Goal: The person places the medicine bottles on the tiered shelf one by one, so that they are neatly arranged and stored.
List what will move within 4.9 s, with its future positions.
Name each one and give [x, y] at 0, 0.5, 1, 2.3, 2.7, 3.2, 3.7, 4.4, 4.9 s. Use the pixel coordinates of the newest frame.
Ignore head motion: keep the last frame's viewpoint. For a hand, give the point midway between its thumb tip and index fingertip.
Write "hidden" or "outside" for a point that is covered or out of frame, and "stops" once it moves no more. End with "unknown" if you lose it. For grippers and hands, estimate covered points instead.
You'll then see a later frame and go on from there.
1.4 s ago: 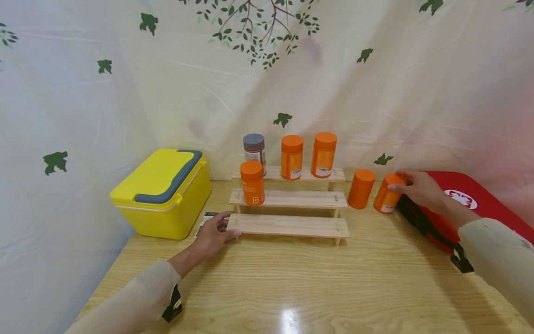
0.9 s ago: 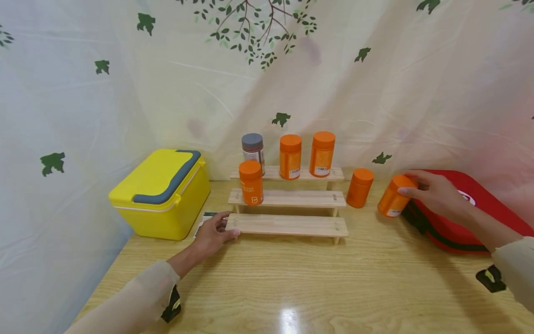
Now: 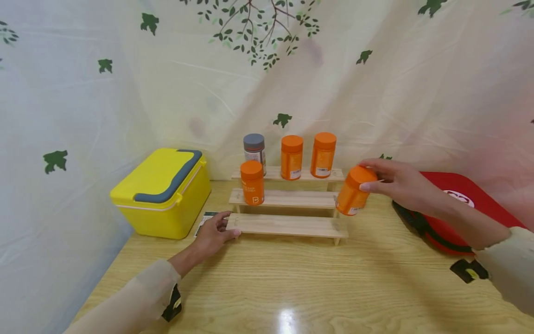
orange medicine bottle with white label: [355, 191] [311, 184] [293, 185] stops
right hand: [358, 176] [312, 170] [293, 172] [290, 171] [306, 166] [347, 178] [375, 184] [368, 175] [360, 179]

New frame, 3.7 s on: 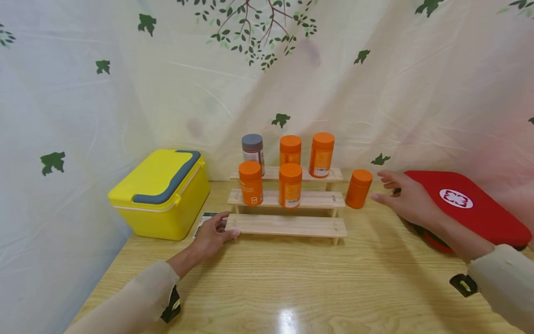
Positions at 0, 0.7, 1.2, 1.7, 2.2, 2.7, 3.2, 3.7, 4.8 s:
plain orange medicine bottle: [359, 189] [359, 189] [358, 189] [358, 189] [362, 190] [380, 185] [381, 176] [355, 177] hidden
right hand: [374, 184] [366, 175] [359, 179] [360, 179] [365, 177] [382, 175] [385, 166] [356, 166] unknown

